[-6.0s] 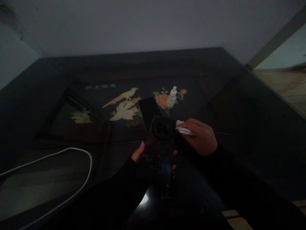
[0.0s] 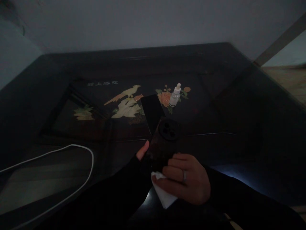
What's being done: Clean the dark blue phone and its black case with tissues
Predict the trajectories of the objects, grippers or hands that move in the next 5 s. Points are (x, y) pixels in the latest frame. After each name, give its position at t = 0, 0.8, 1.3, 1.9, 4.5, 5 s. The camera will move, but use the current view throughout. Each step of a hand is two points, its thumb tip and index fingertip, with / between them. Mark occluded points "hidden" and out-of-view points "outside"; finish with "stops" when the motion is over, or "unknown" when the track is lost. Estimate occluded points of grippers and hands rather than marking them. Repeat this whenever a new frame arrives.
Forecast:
white tissue: (164, 190) (175, 145) (179, 138) (188, 130) (160, 200) (163, 197)
right hand: (161, 173)/(158, 173) (174, 147)/(167, 143) (178, 141)/(171, 138) (183, 132)/(178, 129) (156, 181)/(156, 185) (159, 177)/(158, 179)

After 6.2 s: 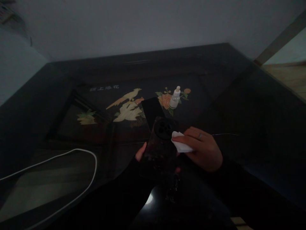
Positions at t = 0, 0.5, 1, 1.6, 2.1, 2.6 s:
black phone case with charm: (159, 148) (160, 149) (170, 162) (169, 164) (168, 165) (170, 169)
white tissue: (181, 142) (189, 135) (192, 130) (182, 142) (173, 166) (187, 159)
left hand: (152, 144)/(162, 143) (148, 139)/(170, 141) (157, 149)/(182, 153) unknown
right hand: (181, 146)/(173, 143) (186, 135)/(181, 132) (189, 132)/(183, 128) (187, 141)/(174, 137) (178, 164)/(167, 162) (187, 157)/(173, 151)

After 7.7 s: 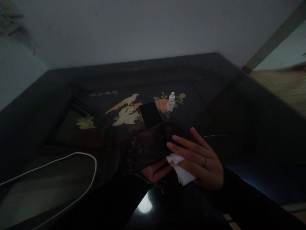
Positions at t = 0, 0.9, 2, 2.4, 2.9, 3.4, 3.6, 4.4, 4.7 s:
black phone case with charm: (151, 148) (161, 154) (134, 136) (117, 126) (120, 130) (120, 133) (123, 131) stops
white tissue: (182, 169) (195, 129) (189, 130) (194, 132) (193, 133) (190, 129) (183, 120) (175, 118) (177, 118)
dark blue phone: (152, 117) (152, 117) (152, 117) (152, 117) (152, 117) (152, 117) (152, 117) (156, 122) (156, 122)
left hand: (166, 167)/(171, 153) (175, 178)/(183, 165) (125, 133)/(138, 125) (110, 129)/(114, 119) (114, 129)/(116, 123) (110, 130)/(114, 122) (131, 131)/(131, 117) (158, 119)/(148, 107) (152, 113)/(145, 104)
right hand: (183, 167)/(178, 167) (193, 129)/(183, 123) (193, 127)/(186, 127) (199, 127)/(189, 126) (199, 128)/(188, 128) (193, 127)/(186, 128) (186, 117)/(178, 119) (178, 114)/(171, 115) (179, 114)/(174, 115)

